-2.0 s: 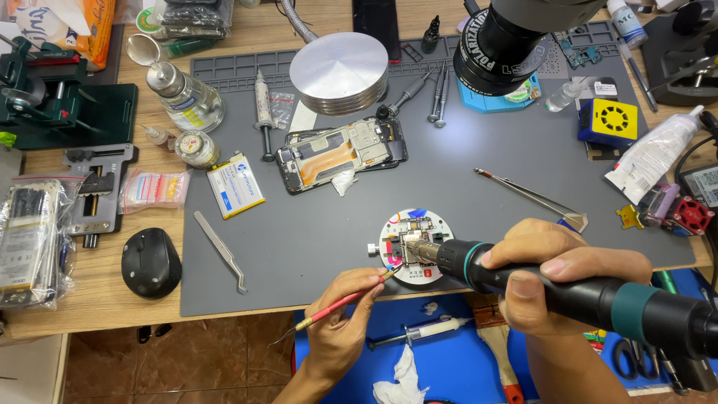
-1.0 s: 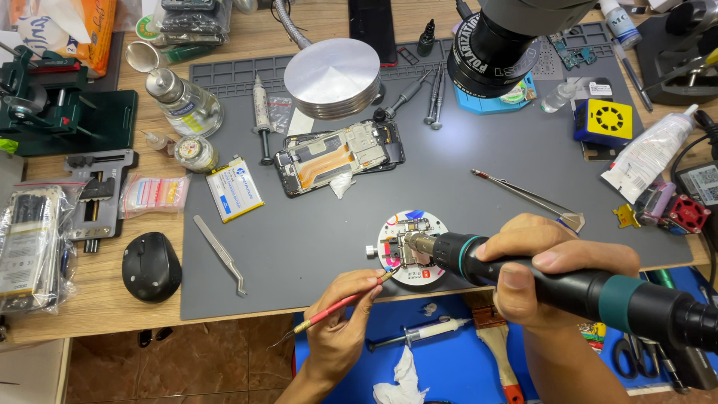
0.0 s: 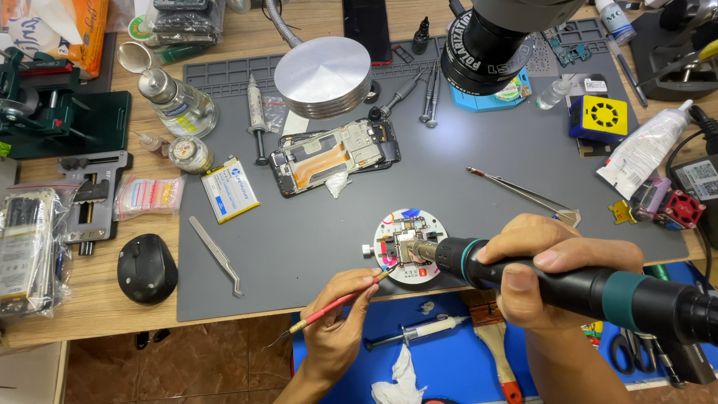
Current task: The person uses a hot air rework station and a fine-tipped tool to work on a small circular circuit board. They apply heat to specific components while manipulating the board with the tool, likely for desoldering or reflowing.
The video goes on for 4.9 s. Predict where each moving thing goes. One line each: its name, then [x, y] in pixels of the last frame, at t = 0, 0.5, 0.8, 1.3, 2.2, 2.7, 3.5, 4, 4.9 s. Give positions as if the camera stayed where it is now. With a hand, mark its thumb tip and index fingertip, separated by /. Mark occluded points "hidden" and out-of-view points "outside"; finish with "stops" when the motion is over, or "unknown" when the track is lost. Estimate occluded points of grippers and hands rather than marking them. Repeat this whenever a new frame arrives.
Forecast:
black and teal hot air gun: [567, 287] [567, 287] [564, 282] [575, 277] [579, 274] [579, 273] [568, 280] [570, 281] [573, 266]
right hand: [517, 263]/[557, 251] [516, 264]/[556, 252] [514, 258]/[556, 246] [526, 250]/[569, 240] [528, 247]/[571, 237] [529, 245]/[571, 236] [516, 254]/[557, 245] [519, 257]/[561, 248] [524, 242]/[566, 233]

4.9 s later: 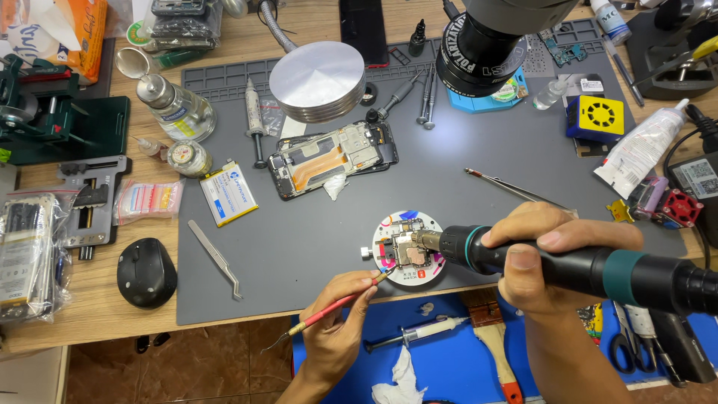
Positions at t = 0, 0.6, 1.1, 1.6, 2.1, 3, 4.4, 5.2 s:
black and teal hot air gun: [568, 267] [566, 280] [575, 272] [559, 254] [536, 251] [562, 275] [567, 281] [566, 284]
right hand: [519, 243]/[561, 233] [517, 256]/[559, 244] [529, 244]/[568, 237] [513, 230]/[549, 223] [481, 231]/[518, 220] [511, 255]/[553, 242] [518, 258]/[557, 248] [517, 263]/[557, 250]

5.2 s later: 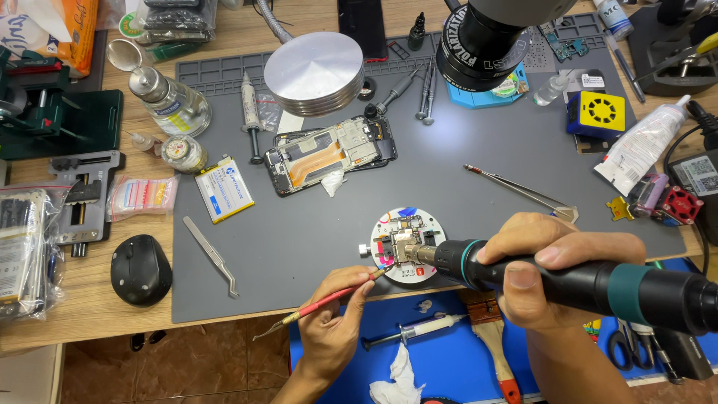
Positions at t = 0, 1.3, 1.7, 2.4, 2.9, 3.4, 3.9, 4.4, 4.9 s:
black and teal hot air gun: [569, 283] [555, 271] [544, 260] [568, 265] [552, 251] [559, 250] [560, 272] [551, 250] [543, 258]
right hand: [519, 261]/[560, 248] [499, 251]/[540, 238] [485, 241]/[528, 228] [517, 241]/[558, 232] [493, 231]/[534, 221] [509, 225]/[547, 221] [503, 250]/[548, 240] [497, 228]/[535, 221] [484, 239]/[523, 226]

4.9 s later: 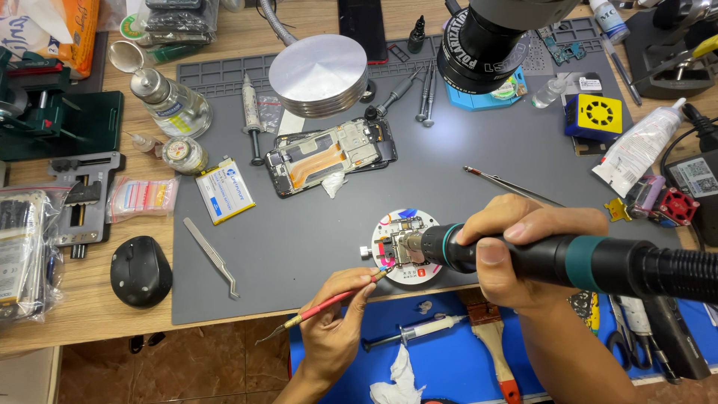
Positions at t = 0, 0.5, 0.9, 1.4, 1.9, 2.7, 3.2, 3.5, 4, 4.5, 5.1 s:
black and teal hot air gun: [544, 258] [568, 265] [565, 274] [569, 277] [582, 282] [584, 286] [581, 286] [580, 286] [582, 293] stops
red-handled fine-tipped tool: [324, 305] [325, 304] [324, 303] [325, 303] [332, 313] [338, 314] [339, 314] [338, 316] [341, 323] stops
left hand: [371, 288]/[370, 281] [371, 287]/[370, 280] [371, 288]/[370, 281] [371, 288]/[370, 281] [382, 294]/[378, 285] [385, 292]/[382, 283] [386, 292]/[384, 283] [380, 289]/[382, 283] [386, 298]/[384, 291] stops
right hand: [486, 240]/[524, 227] [515, 241]/[558, 232] [510, 251]/[554, 242] [516, 255]/[558, 245] [528, 260]/[572, 250] [531, 265]/[572, 252] [527, 265]/[569, 253] [526, 265]/[567, 253] [527, 275]/[569, 263] stops

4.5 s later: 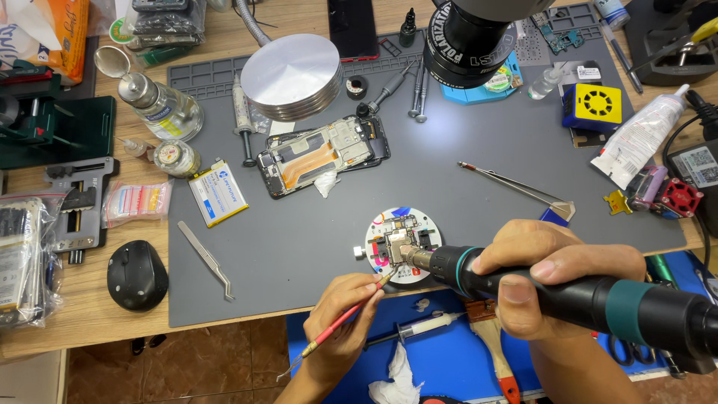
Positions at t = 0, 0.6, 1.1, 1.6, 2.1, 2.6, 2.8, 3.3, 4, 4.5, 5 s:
black and teal hot air gun: [567, 296] [567, 294] [567, 291] [568, 293] [566, 289] [561, 282] [560, 282] [566, 262] [570, 273] [571, 281] [570, 283]
right hand: [515, 277]/[556, 263] [516, 274]/[559, 261] [515, 271]/[559, 258] [518, 271]/[558, 258] [515, 266]/[559, 256] [511, 262]/[553, 248] [510, 261]/[549, 248] [515, 235]/[558, 227] [519, 250]/[561, 236] [522, 258]/[563, 244] [517, 262]/[562, 248]

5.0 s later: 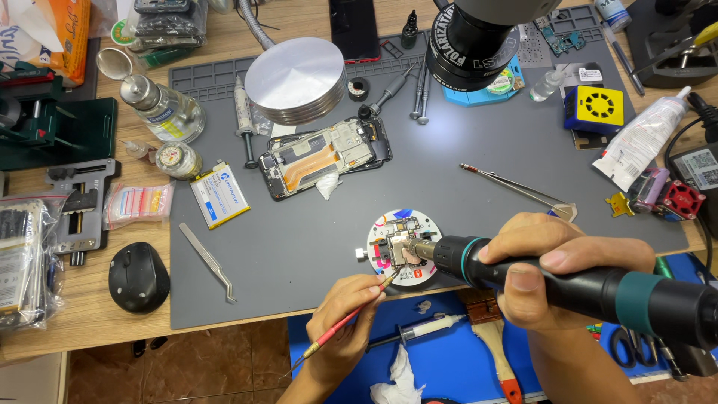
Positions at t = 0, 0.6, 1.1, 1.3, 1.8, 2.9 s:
black and teal hot air gun: [574, 287] [577, 285] [580, 280] [575, 274] [571, 276] [549, 274]
right hand: [521, 265]/[567, 252] [525, 261]/[567, 248] [528, 254]/[571, 243] [523, 247]/[566, 237] [519, 250]/[561, 239] [493, 253]/[536, 243]

